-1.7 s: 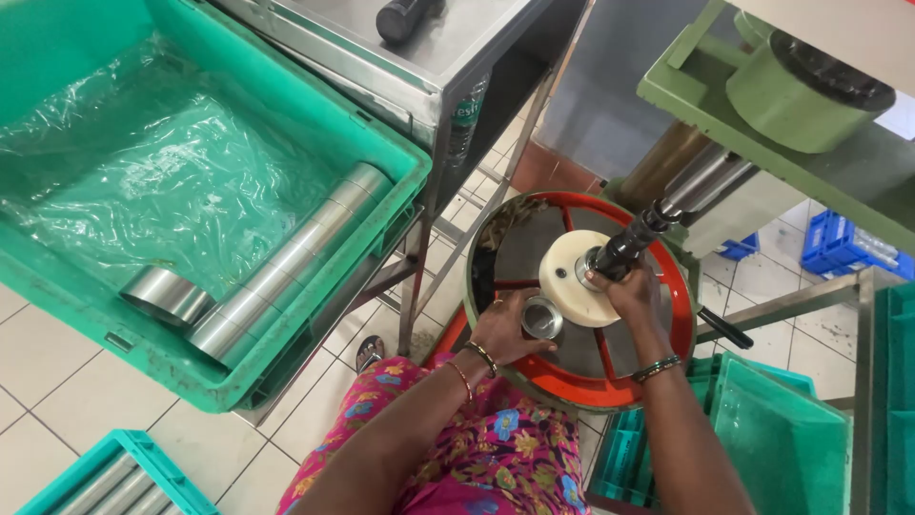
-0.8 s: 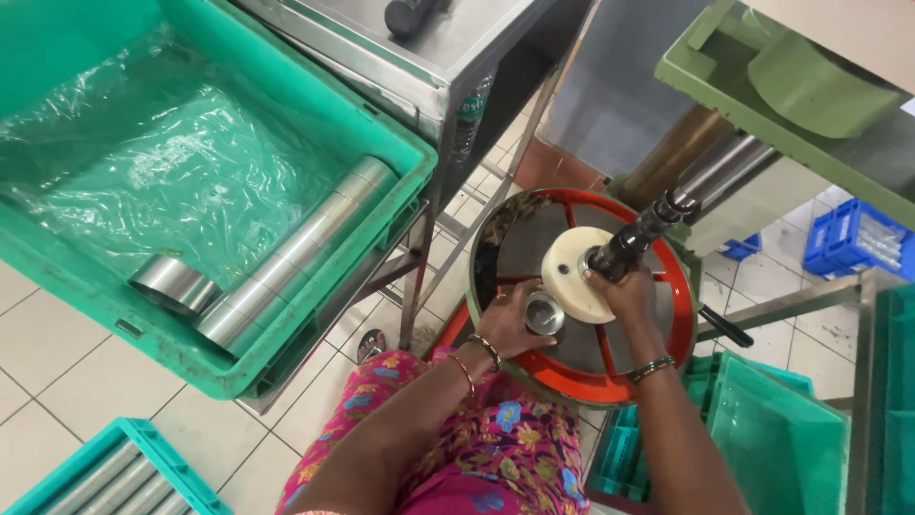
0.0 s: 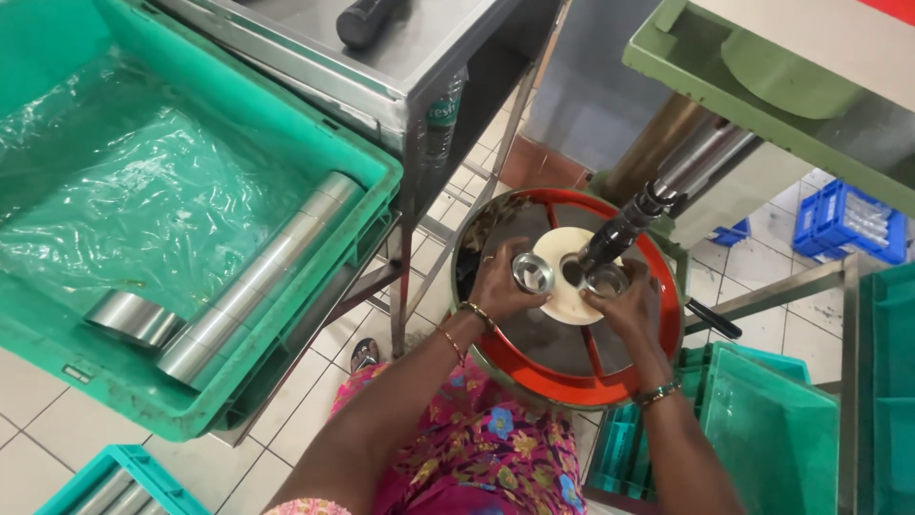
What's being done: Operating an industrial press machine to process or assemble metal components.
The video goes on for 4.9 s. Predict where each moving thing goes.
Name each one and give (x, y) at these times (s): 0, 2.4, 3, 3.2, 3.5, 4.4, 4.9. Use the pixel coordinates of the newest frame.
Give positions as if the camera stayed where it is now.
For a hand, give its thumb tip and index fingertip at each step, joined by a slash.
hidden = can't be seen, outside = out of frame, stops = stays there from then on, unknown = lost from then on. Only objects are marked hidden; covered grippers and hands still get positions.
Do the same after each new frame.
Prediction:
shiny steel ring: (532, 275) (577, 266) (584, 272) (586, 272) (589, 271) (599, 260) (605, 256)
shiny steel ring: (136, 319) (136, 319) (136, 319) (136, 319) (136, 319) (136, 319) (155, 279)
left hand: (547, 298)/(523, 238) (580, 292)/(564, 225) (450, 446)/(457, 386) (408, 469)/(415, 397) (256, 392)/(246, 340) (166, 274)/(159, 228) (198, 275)/(185, 251)

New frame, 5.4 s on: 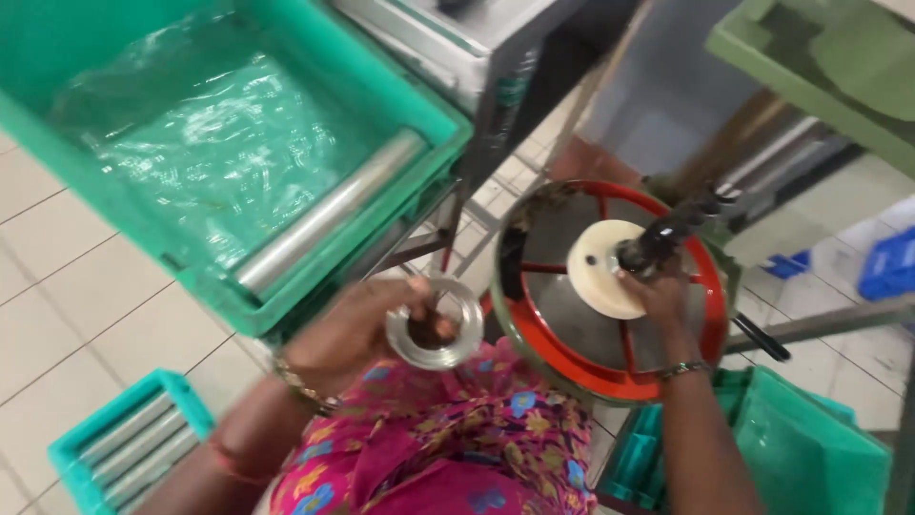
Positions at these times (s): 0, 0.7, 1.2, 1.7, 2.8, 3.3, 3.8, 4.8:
shiny steel ring: (435, 322) (571, 305) (573, 298) (573, 298) (572, 299) (572, 299) (575, 299) (580, 301)
left hand: (414, 277)/(419, 310) (563, 292)/(561, 284) (580, 330)/(571, 272) (580, 333)/(571, 277) (580, 334)/(569, 277) (580, 332)/(570, 276) stops

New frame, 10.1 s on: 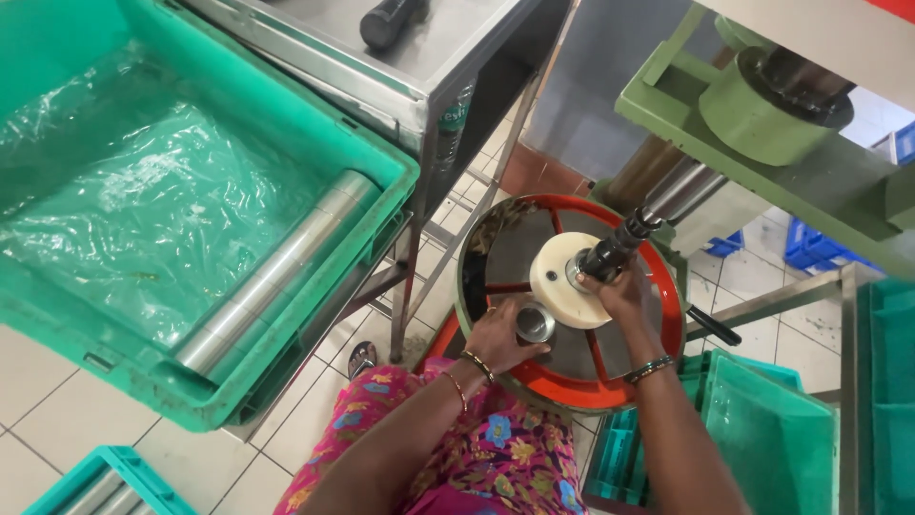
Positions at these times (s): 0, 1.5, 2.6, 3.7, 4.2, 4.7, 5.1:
shiny steel ring: (583, 270) (582, 269) (647, 320) outside hidden hidden hidden
shiny steel ring: (533, 325) (530, 322) (574, 276) (558, 282) (564, 272) (573, 270) (588, 271)
left hand: (546, 351)/(529, 294) (539, 348)/(524, 290) (578, 305)/(571, 244) (570, 303)/(564, 247) (570, 296)/(553, 239) (578, 299)/(560, 235) (491, 371)/(500, 324)
right hand: (578, 280)/(611, 251) (572, 280)/(596, 259) (634, 323)/(674, 308) outside unknown

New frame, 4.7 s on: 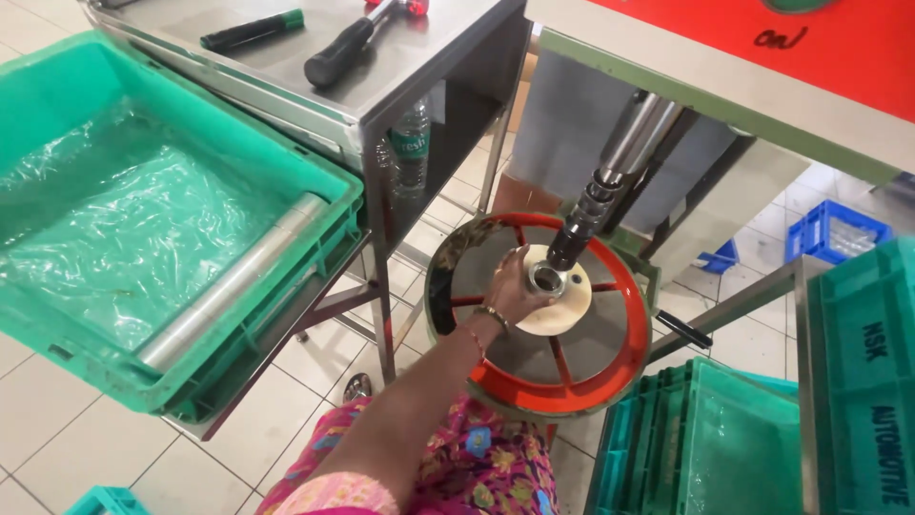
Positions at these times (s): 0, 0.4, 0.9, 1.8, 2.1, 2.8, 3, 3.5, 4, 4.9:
shiny steel ring: (310, 207) (310, 207) (310, 207) (290, 203) (279, 199) (169, 130) (302, 254) (497, 312) stops
left hand: (551, 306)/(527, 248) (445, 365)/(453, 323) (321, 230)/(316, 192) (329, 201)/(311, 183) (308, 207)/(286, 190) (197, 98)/(207, 96) (326, 241)/(333, 252) (505, 301)/(499, 297) (503, 306)/(503, 302) (523, 350)/(499, 298)

